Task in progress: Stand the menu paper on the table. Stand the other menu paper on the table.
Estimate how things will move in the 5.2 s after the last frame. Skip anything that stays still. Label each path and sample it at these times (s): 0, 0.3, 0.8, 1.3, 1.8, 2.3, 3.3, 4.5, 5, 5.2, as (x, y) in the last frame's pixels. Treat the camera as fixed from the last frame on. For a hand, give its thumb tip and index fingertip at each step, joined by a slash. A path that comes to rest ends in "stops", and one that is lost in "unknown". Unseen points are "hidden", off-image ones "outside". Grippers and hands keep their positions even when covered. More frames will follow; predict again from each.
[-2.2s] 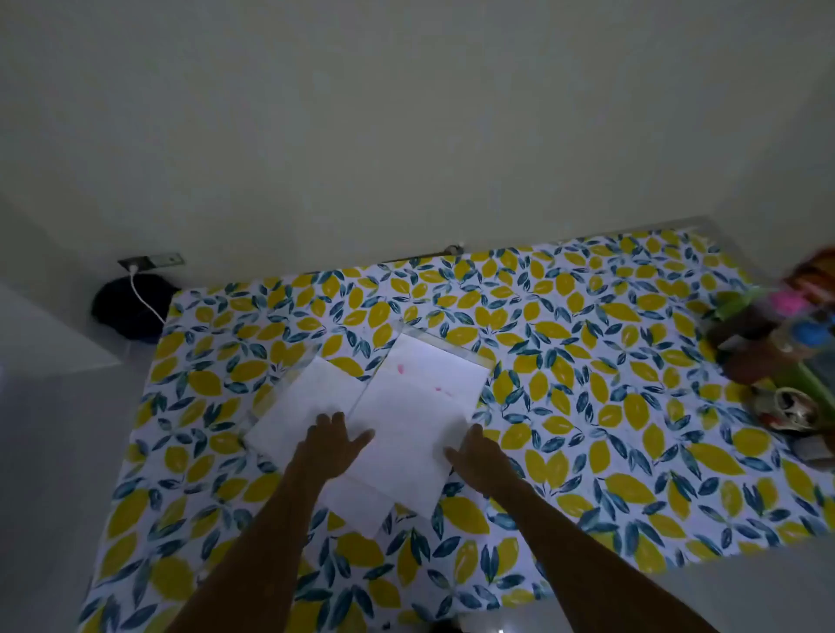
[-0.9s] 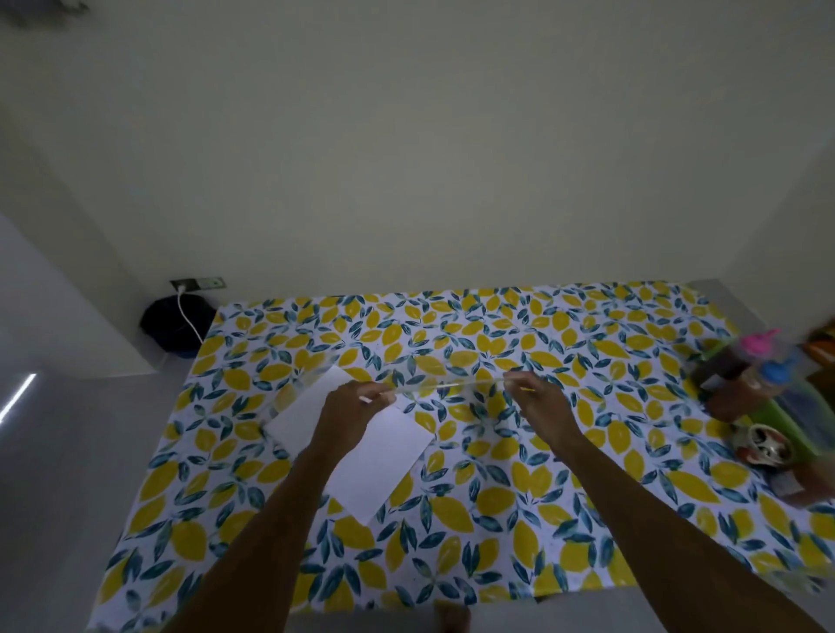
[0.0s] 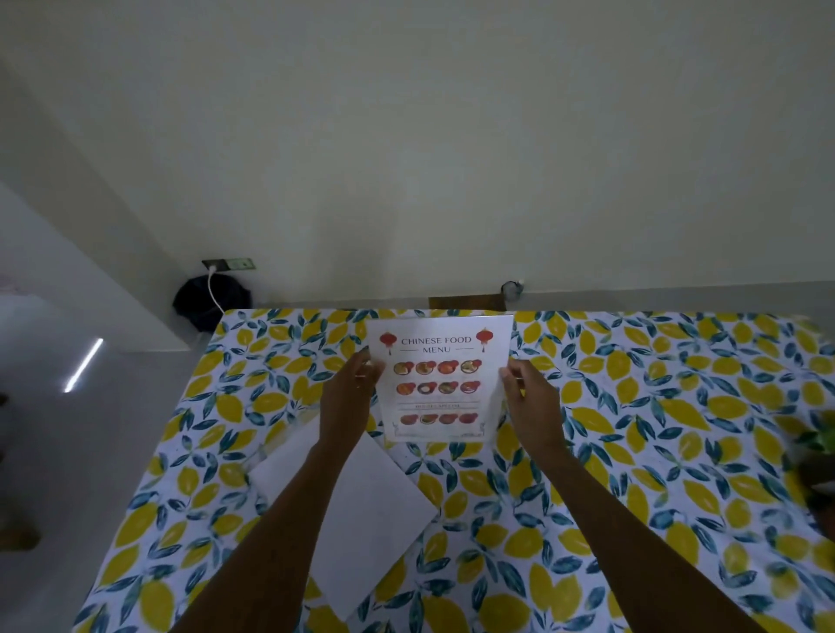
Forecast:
Thai food menu in clear stand: (350, 509) (350, 509) (350, 509) (323, 506) (281, 522) (283, 535) (294, 409) (313, 387) stops
left hand: (378, 365)/(378, 363) (380, 373)/(378, 369) (352, 453)/(339, 435) (274, 523)/(267, 516) (218, 523)/(227, 505) (201, 560)/(217, 535) (216, 418)/(217, 424) (230, 392)/(230, 392) (233, 395)/(229, 402) (232, 401)/(230, 395)
right hand: (507, 369)/(506, 376) (505, 376)/(503, 381) (459, 454)/(458, 452) (383, 501)/(398, 485) (327, 512)/(328, 510) (332, 545)/(334, 522) (334, 409)/(337, 412) (341, 383)/(342, 382) (345, 385)/(346, 393) (341, 389)/(350, 390)

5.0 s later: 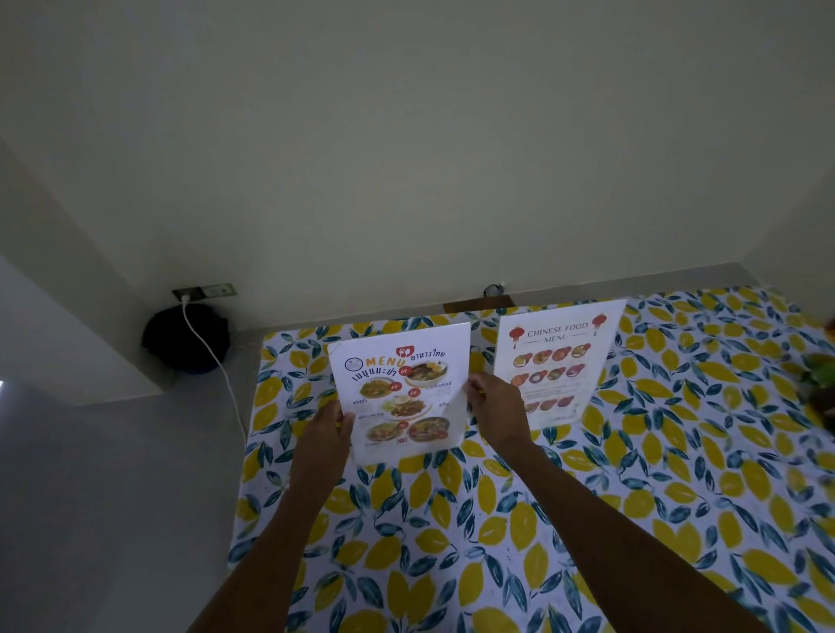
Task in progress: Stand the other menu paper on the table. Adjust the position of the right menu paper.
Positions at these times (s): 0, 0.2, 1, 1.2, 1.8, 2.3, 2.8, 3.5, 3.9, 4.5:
Chinese food menu in clear stand: (552, 368) (552, 368) (552, 368) (552, 368) (578, 352) (698, 330) (834, 268) outside outside outside
left hand: (351, 413)/(343, 421) (360, 417)/(345, 413) (528, 427)/(496, 422) (532, 398)/(493, 395) (534, 383)/(504, 384) (622, 351)/(590, 343) (725, 296)/(694, 282) (770, 271)/(747, 270) (759, 274)/(735, 274) (760, 282)/(729, 281)
right hand: (470, 383)/(470, 392) (470, 387)/(473, 389) (607, 419)/(607, 401) (616, 400)/(615, 386) (618, 372)/(622, 374) (733, 360)/(738, 366) (821, 308)/(826, 304) (831, 275)/outside (817, 277)/(824, 280) (826, 297)/(830, 285)

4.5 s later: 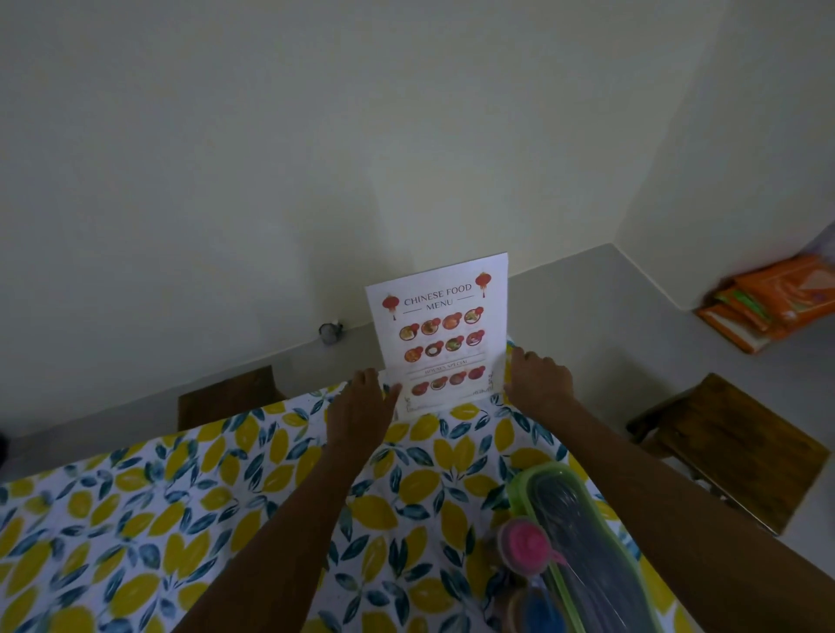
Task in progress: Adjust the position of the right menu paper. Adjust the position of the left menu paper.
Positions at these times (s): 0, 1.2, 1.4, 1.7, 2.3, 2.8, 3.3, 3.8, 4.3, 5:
Chinese food menu in clear stand: (441, 339) (413, 384) stops
left hand: (395, 386)/(372, 382) outside outside outside outside outside outside outside outside outside
right hand: (506, 383)/(518, 359) outside outside outside outside outside outside outside outside outside

